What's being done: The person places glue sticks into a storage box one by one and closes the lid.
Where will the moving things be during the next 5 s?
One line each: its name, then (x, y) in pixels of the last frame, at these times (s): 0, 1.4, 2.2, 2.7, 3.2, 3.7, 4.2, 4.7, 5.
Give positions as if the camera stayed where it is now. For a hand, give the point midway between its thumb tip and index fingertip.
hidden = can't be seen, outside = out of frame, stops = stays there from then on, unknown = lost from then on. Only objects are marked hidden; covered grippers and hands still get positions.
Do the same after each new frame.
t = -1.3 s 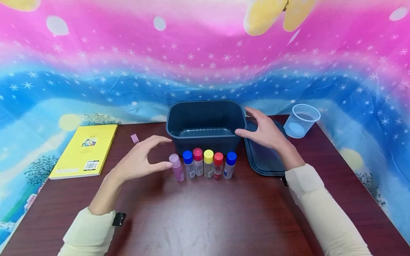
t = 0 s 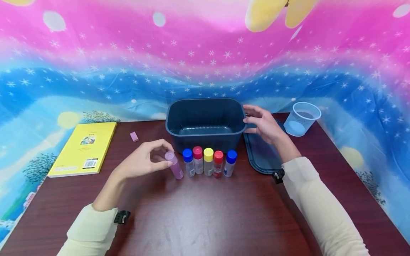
purple glue stick: (174, 166) (164, 136) (173, 113) (181, 111) (189, 113) (196, 114) (196, 118) stops
left hand: (174, 159) (148, 129) (160, 107) (176, 101) (189, 102) (198, 104) (199, 107) stops

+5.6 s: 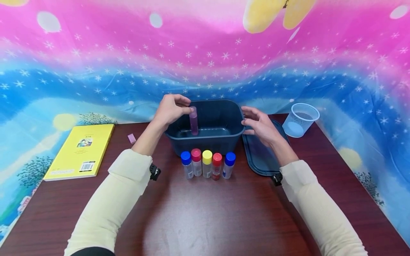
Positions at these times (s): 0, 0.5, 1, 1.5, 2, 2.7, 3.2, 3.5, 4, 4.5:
blue-capped glue stick: (188, 165) (188, 165) (188, 165) (188, 165) (188, 165) (182, 163) (173, 146) (170, 135) (174, 120) (182, 109)
left hand: (194, 106) (188, 110) (187, 124) (188, 146) (190, 157) (182, 156) (166, 135) (156, 124) (156, 112) (172, 98)

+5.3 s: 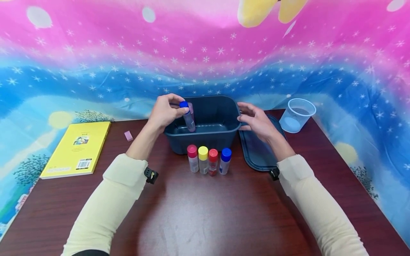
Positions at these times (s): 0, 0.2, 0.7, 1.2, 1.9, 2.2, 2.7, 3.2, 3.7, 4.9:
crimson-capped glue stick: (193, 159) (193, 159) (193, 159) (193, 159) (193, 159) (193, 159) (193, 159) (193, 159) (193, 159) (183, 155)
left hand: (188, 105) (193, 108) (193, 113) (192, 115) (189, 111) (188, 112) (184, 120) (187, 135) (191, 147) (184, 146)

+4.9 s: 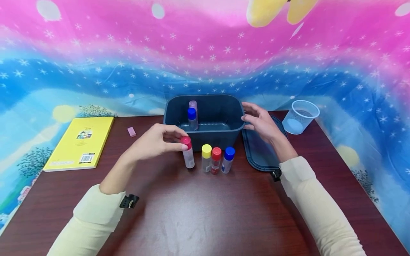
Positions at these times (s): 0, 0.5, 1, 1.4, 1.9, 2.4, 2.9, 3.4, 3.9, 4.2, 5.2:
crimson-capped glue stick: (188, 152) (181, 141) (179, 128) (180, 118) (185, 114) (187, 117) (191, 120) (195, 122) (195, 123) (194, 123) (191, 124)
left hand: (189, 144) (177, 129) (167, 115) (163, 108) (176, 103) (186, 107) (194, 114) (197, 120) (198, 123) (197, 123) (192, 119)

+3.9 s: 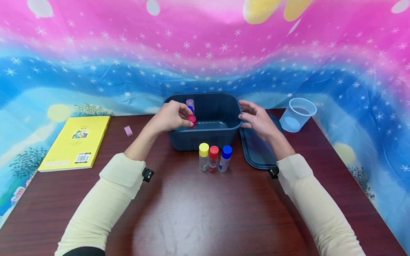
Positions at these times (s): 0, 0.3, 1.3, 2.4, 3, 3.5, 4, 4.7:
blue-capped glue stick: (225, 159) (225, 159) (225, 159) (225, 159) (225, 159) (225, 159) (225, 158) (231, 145)
left hand: (195, 121) (194, 122) (189, 117) (166, 102) (164, 105) stops
right hand: (242, 107) (242, 107) (242, 107) (250, 107) (239, 124) (229, 146) (227, 152) (238, 133)

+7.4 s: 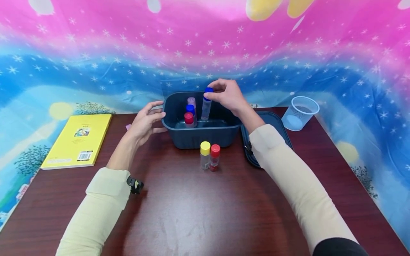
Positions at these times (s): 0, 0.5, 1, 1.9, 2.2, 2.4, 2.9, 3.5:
blue-capped glue stick: (207, 104) (204, 110) (203, 113) stops
right hand: (208, 91) (203, 97) (202, 101) (206, 94) (207, 95) (207, 99) (212, 112) (216, 128)

